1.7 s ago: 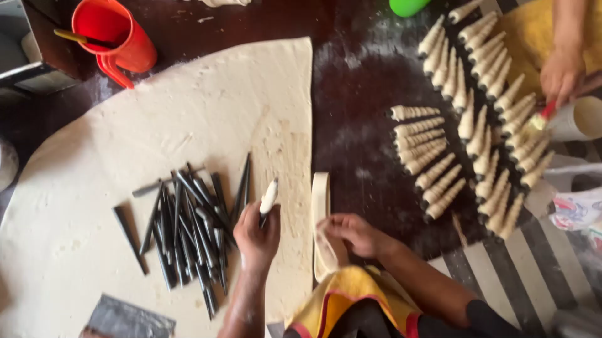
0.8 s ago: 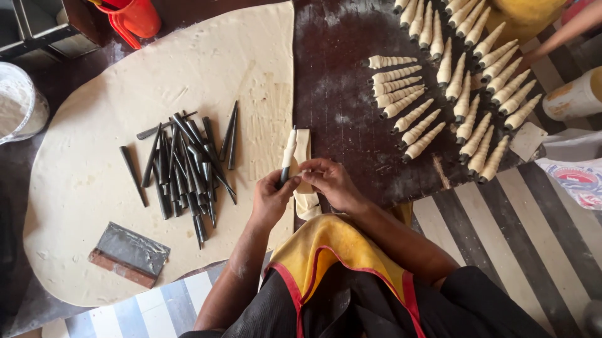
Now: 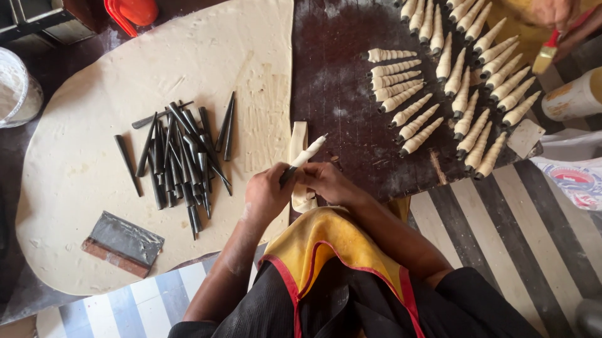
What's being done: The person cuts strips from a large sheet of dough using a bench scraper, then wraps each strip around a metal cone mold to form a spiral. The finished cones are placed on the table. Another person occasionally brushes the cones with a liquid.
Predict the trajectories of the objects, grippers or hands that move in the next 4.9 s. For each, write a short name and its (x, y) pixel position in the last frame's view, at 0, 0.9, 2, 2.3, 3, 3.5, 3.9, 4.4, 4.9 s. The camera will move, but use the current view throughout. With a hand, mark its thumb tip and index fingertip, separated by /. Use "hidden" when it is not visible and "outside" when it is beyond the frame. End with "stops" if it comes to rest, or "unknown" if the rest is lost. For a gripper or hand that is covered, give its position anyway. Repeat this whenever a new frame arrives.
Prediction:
metal cone mold: (303, 159) (303, 164) (306, 163) (306, 162) (309, 164) (315, 160) stops
strip of dough: (304, 161) (307, 161) (307, 163) (307, 161) (313, 162) stops
left hand: (295, 175)/(288, 171) (281, 179)/(284, 177) (288, 181)/(285, 181) (289, 180)/(285, 178) (284, 179)/(282, 177) stops
right hand: (298, 177)/(291, 181) (304, 175)/(298, 173) (305, 170)/(294, 166) (304, 167)/(295, 165) (303, 174)/(295, 166) (300, 174)/(295, 167) (298, 174)/(294, 163) (298, 178)/(292, 164) (297, 179)/(290, 168)

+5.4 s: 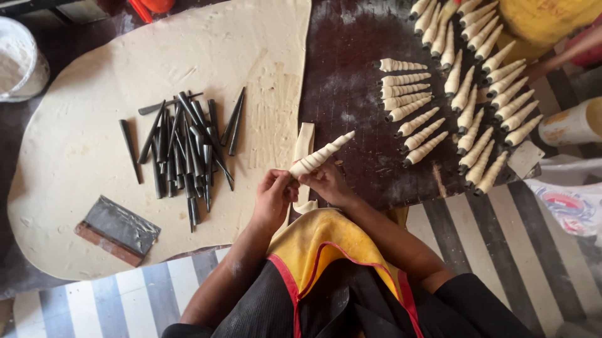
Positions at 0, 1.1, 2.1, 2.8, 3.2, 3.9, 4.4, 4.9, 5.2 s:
metal cone mold: (319, 157) (298, 143) (424, 164) (422, 145) (414, 169) stops
metal cone mold: (235, 130) (235, 130) (235, 130) (235, 130) (235, 130) (232, 123) (244, 171) (257, 176) (286, 179)
strip of dough: (320, 156) (298, 143) (426, 163) (422, 145) (414, 169) stops
strip of dough: (304, 145) (304, 145) (304, 145) (304, 145) (304, 145) (304, 171) (294, 154) (303, 196) (302, 211)
left hand: (285, 175)/(287, 176) (296, 162)/(285, 156) (401, 176)/(406, 157) (403, 176)/(401, 159) (254, 200)/(251, 194) (231, 150)/(227, 134) (254, 190)/(253, 184) (273, 185)/(278, 182) (301, 197)/(300, 197)
right hand: (300, 177)/(293, 168) (296, 177)/(294, 168) (397, 193)/(403, 180) (424, 224)/(422, 218) (315, 183)/(312, 180) (324, 157)/(318, 157) (305, 136)/(296, 138) (301, 169)/(291, 174) (299, 201)/(296, 205)

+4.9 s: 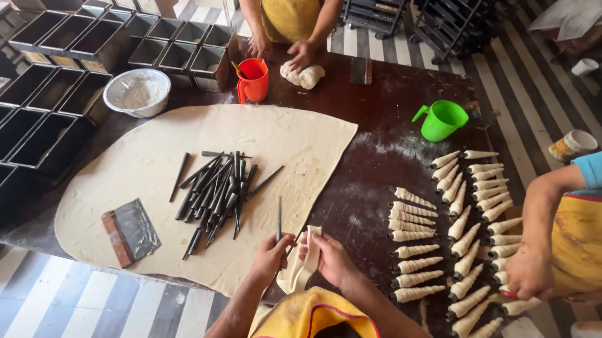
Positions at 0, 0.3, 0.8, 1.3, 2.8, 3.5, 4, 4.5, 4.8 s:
metal cone mold: (278, 225) (299, 238) (296, 239) (306, 257) (307, 262) (312, 268) (313, 269) (312, 261) (313, 262)
strip of dough: (309, 255) (301, 270) (301, 272) (314, 267) (323, 260) (314, 251) (313, 246) (322, 242) (322, 243)
left hand: (288, 238)/(292, 238) (306, 258)/(304, 259) (300, 252)/(294, 254) (294, 264)/(298, 252) (299, 269)/(307, 267) (300, 266)/(301, 269) (300, 268)/(301, 268) (293, 262)/(297, 263) (288, 261)/(294, 259)
right hand: (316, 234)/(306, 234) (302, 263)/(298, 266) (303, 260)/(297, 260) (325, 246)/(318, 245) (328, 246)/(317, 239) (324, 244)/(315, 241) (322, 246)/(312, 244) (321, 252)/(313, 246) (320, 253)/(313, 245)

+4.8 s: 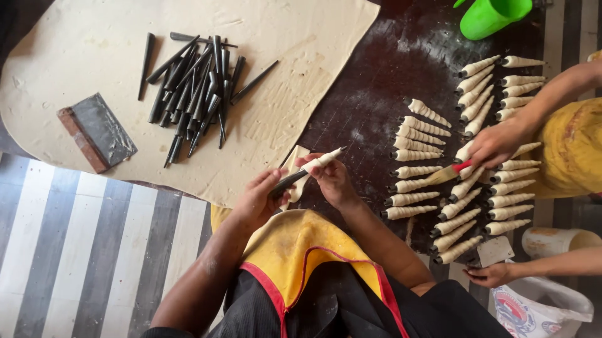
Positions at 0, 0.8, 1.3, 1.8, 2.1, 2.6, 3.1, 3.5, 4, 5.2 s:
metal cone mold: (303, 172) (302, 167) (310, 164) (320, 165) (318, 166) (317, 159) (321, 152) (331, 148) (333, 149) (336, 140)
strip of dough: (318, 162) (313, 162) (319, 160) (324, 164) (324, 164) (320, 158) (322, 151) (331, 148) (333, 149) (336, 140)
left hand: (277, 176)/(283, 173) (273, 173)/(281, 171) (279, 170)/(283, 170) (280, 169)/(285, 168) (281, 168)/(287, 169) (284, 165)/(290, 164) (292, 166)/(289, 165) (290, 163)/(289, 162) (289, 162)/(286, 158) (308, 152)/(307, 140)
right hand: (313, 168)/(306, 159) (303, 171)/(296, 160) (305, 171)/(299, 160) (305, 173)/(300, 159) (304, 174)/(295, 162) (304, 171)/(299, 158) (307, 166)/(300, 155) (305, 164)/(298, 153) (301, 166)/(295, 160) (302, 161)/(299, 151)

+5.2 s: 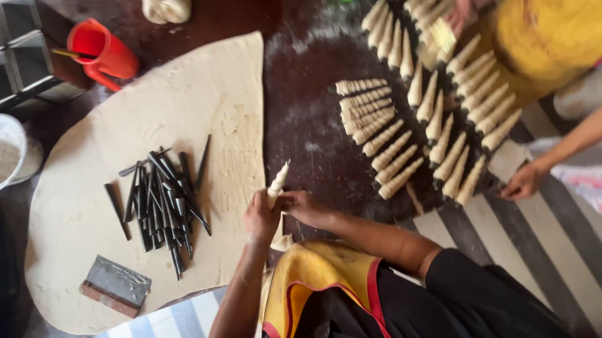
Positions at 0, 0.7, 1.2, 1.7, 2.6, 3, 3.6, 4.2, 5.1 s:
metal cone mold: (277, 185) (338, 169) (329, 173) stops
metal cone mold: (202, 163) (202, 163) (224, 177) (223, 180) (273, 210) (269, 202) (286, 227) (281, 243) (279, 222)
strip of dough: (277, 185) (339, 168) (329, 173) stops
strip of dough: (281, 235) (281, 235) (294, 243) (291, 218) (292, 227) (294, 225) (290, 228) (292, 226) (287, 221)
left hand: (276, 198)/(267, 191) (328, 191)/(325, 177) (236, 194)/(221, 181) (230, 202)/(222, 197) (290, 225)/(288, 225) (282, 218)/(281, 218) (280, 244)/(277, 239) (276, 248)/(289, 236) (279, 245)/(275, 230)
right hand: (279, 207)/(272, 200) (347, 221)/(344, 214) (304, 234)/(304, 226) (301, 189)/(292, 186) (294, 228)/(288, 221) (293, 227)/(290, 228) (296, 210)/(290, 211) (293, 200)/(283, 202) (289, 202)/(276, 198)

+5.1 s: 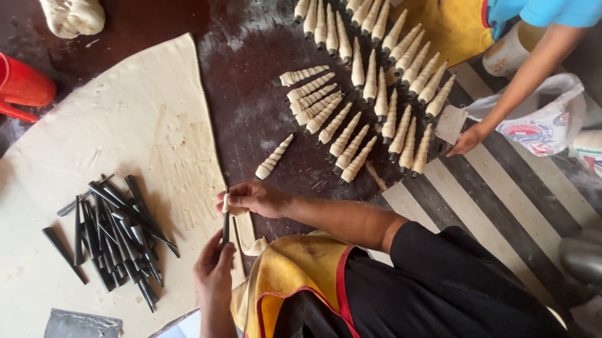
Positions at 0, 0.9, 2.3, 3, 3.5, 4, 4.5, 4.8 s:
metal cone mold: (226, 222) (228, 215) (232, 214) (234, 206) (233, 211) (237, 204) stops
strip of dough: (239, 218) (239, 220) (237, 195) (239, 193) (237, 197) stops
left hand: (230, 245)/(224, 231) (229, 243)/(222, 228) (211, 239)/(223, 232) (215, 235)/(218, 226) stops
right hand: (231, 199)/(218, 198) (229, 204)/(220, 208) (237, 208)/(227, 202) (236, 211)/(226, 203) (235, 218)/(225, 209) (237, 218)/(225, 207) (233, 223)/(223, 212) (234, 229)/(222, 217)

